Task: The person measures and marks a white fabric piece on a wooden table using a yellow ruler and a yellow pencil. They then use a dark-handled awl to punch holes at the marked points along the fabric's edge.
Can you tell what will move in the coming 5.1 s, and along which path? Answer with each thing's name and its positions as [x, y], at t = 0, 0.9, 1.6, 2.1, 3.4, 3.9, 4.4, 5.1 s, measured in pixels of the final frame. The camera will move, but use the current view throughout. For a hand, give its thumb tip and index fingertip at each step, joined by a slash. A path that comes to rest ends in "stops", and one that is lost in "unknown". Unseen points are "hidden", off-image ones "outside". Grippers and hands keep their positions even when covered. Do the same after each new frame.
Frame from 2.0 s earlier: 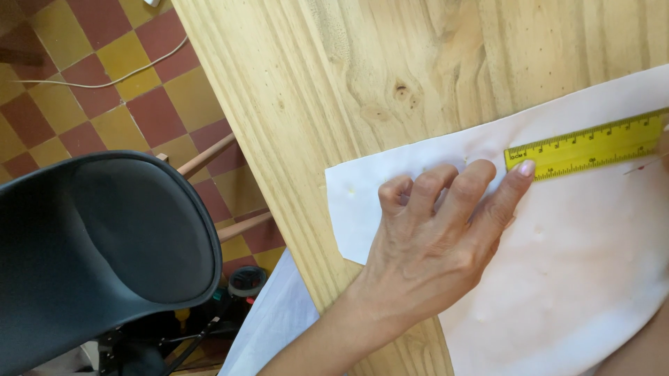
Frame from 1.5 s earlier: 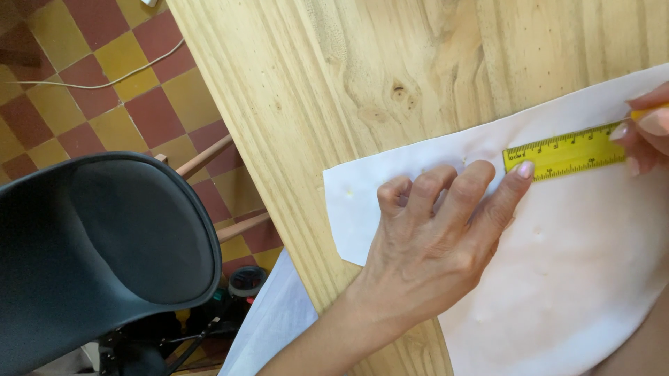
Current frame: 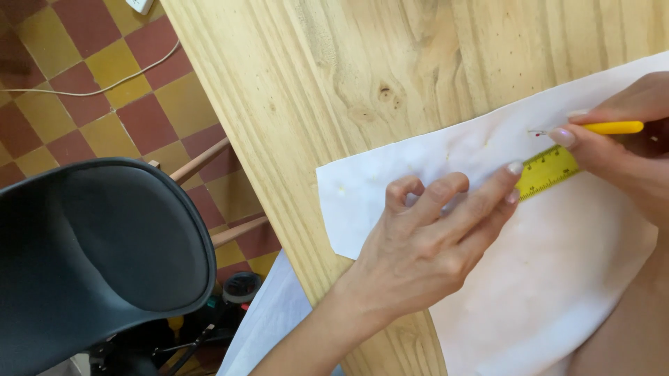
white fabric piece: [523, 240] [562, 210] [608, 212] [595, 210] [600, 224] [572, 215] [562, 213] [581, 208]
yellow ruler: [549, 169] [595, 239] stops
yellow-handled seam ripper: [596, 128] [625, 142] outside [623, 146] hidden [595, 135] [580, 134] outside
left hand: [490, 206]/[506, 199] [531, 129]/[530, 125] [552, 159]/[545, 163] [558, 151]/[562, 158] [577, 160]/[572, 175] [533, 145]/[525, 155] [536, 135]/[523, 151] [511, 131]/[516, 133]
right hand: [559, 129]/[576, 124] [559, 133]/[597, 151] [587, 128]/[591, 155] [611, 134]/[620, 160] [611, 136]/[621, 170] [580, 116]/[602, 153] [566, 123]/[591, 163] outside

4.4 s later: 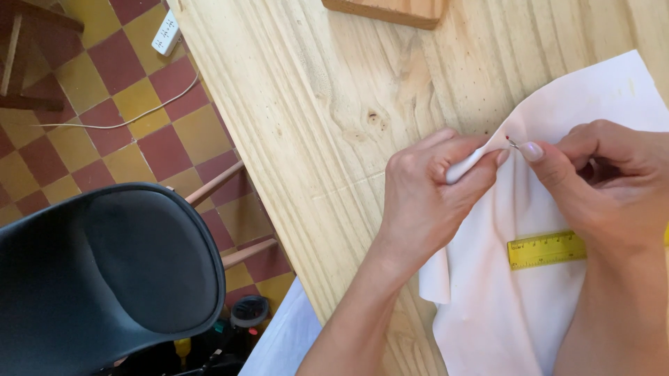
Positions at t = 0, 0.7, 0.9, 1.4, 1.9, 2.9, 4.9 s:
white fabric piece: [514, 214] [527, 209] [553, 227] [528, 229] [508, 209] [527, 217] [491, 218]
yellow-handled seam ripper: [520, 148] [650, 95] outside [652, 81] stops
dark-handled awl: hidden hidden outside outside [570, 207] [559, 222] hidden
left hand: [498, 151]/[490, 165] [478, 149]/[484, 150] [487, 154]/[496, 150] [468, 160]/[478, 157] [457, 146]/[449, 172] [469, 137]/[472, 179] [373, 227]/[355, 183]
right hand: [530, 141]/[555, 175] [643, 89]/[648, 93] outside outside [610, 230]/[595, 203] [523, 220]/[572, 215] unknown

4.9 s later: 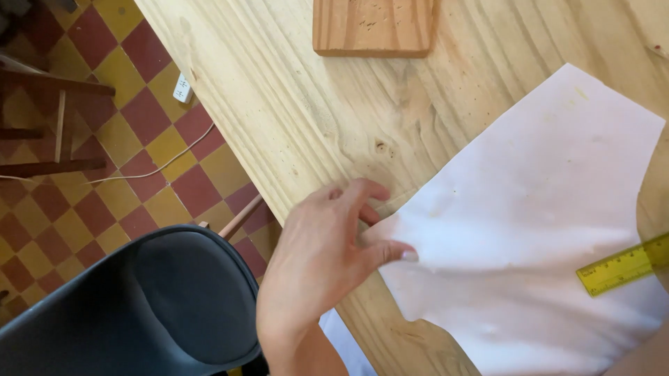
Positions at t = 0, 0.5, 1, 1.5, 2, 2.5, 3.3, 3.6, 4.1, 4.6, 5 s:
white fabric piece: [533, 225] [519, 220] [535, 223] [511, 226] [509, 226] [506, 235] [499, 238] [501, 237] [523, 240] stops
yellow ruler: [625, 265] [625, 265] [625, 265] [625, 265] [625, 265] [625, 265] outside outside outside [537, 161] [415, 174]
left hand: [412, 247]/[387, 205] [406, 237]/[368, 199] [511, 111]/[531, 80] [460, 127]/[455, 118] [470, 122]/[455, 118] [467, 126]/[455, 118] [458, 116]/[450, 120] [457, 116]/[448, 120] [491, 143]/[481, 117] [541, 230]/[538, 187] [518, 233]/[511, 205]

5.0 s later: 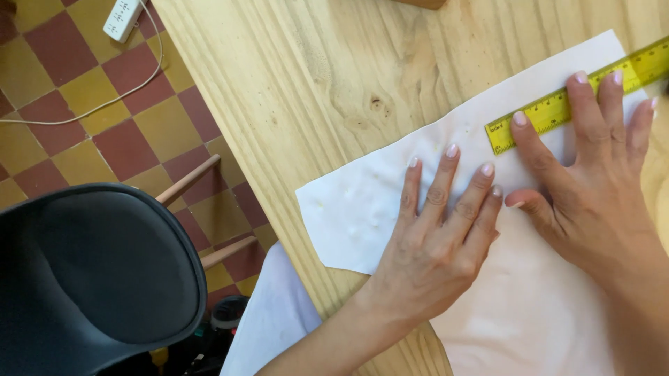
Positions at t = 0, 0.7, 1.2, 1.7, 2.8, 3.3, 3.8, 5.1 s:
yellow ruler: [580, 98] [538, 111] [545, 108] [544, 105] [644, 68] [625, 73] [576, 86] [554, 91]
yellow-handled seam ripper: outside outside outside outside outside hidden hidden [570, 96]
left hand: [499, 221]/[497, 192] [496, 212]/[491, 161] [492, 214]/[487, 160] [490, 212]/[484, 157] [501, 213]/[486, 155] [496, 215]/[482, 156] [500, 205]/[486, 145] [500, 196]/[487, 136]
right hand: [514, 204]/[516, 119] [509, 206]/[501, 128] [514, 195]/[517, 123] [510, 190]/[516, 124] outside unknown

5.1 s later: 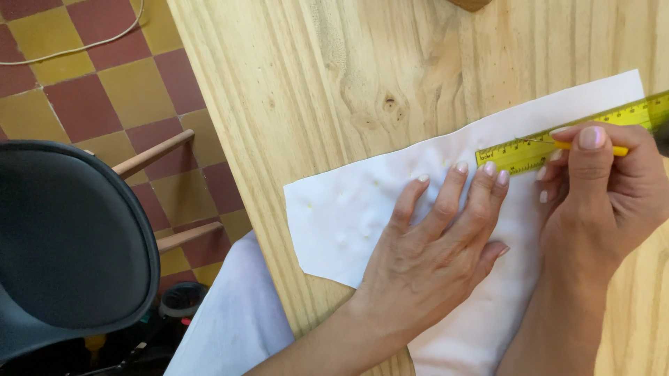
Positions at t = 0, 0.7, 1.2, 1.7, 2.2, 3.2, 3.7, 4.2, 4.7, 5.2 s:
white fabric piece: [512, 230] [512, 230] [516, 251] [503, 255] [523, 263] [518, 269] [511, 270] [500, 258] [481, 237] [473, 228]
yellow ruler: [565, 139] [581, 149] [594, 167] stops
yellow-handled seam ripper: [580, 146] [574, 153] [572, 167] [559, 165] [574, 166] [578, 176] [573, 175] [542, 172] [522, 173] [516, 167]
left hand: [503, 238]/[504, 177] [496, 240]/[509, 204] [492, 161]/[498, 135] [516, 150]/[521, 142] [559, 145]/[522, 167] [557, 156]/[541, 137] [519, 147]/[541, 139] [449, 167]/[431, 142] [447, 156]/[406, 146] [445, 150]/[401, 147]
right hand: [599, 126]/[569, 144] [571, 130]/[564, 151] [557, 142]/[559, 154] [561, 143]/[557, 185] [596, 145]/[552, 191] [607, 153]/[558, 199] [604, 150]/[558, 199] [562, 149]/[534, 189] [529, 157]/[515, 186] [529, 152]/[512, 187]

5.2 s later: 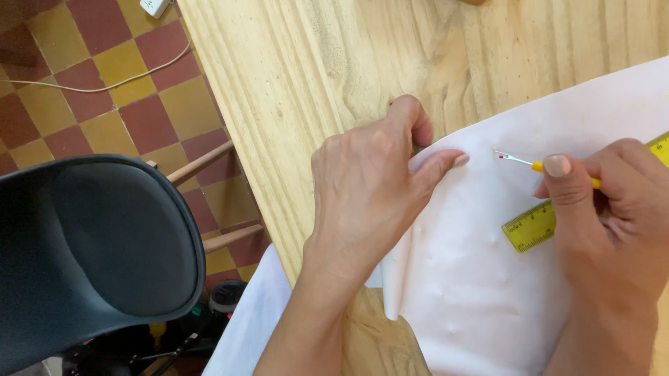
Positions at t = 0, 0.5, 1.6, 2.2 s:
white fabric piece: [491, 235] [492, 238] [503, 233] [517, 245]
yellow-handled seam ripper: [545, 168] [545, 166] [588, 155] [572, 159]
left hand: [459, 152]/[411, 150] [459, 151]/[408, 150] [460, 150]/[409, 152] [494, 148]/[520, 132]
right hand: [560, 152]/[543, 191] [557, 148]/[544, 190] [615, 134]/[585, 186] [590, 134]/[570, 197]

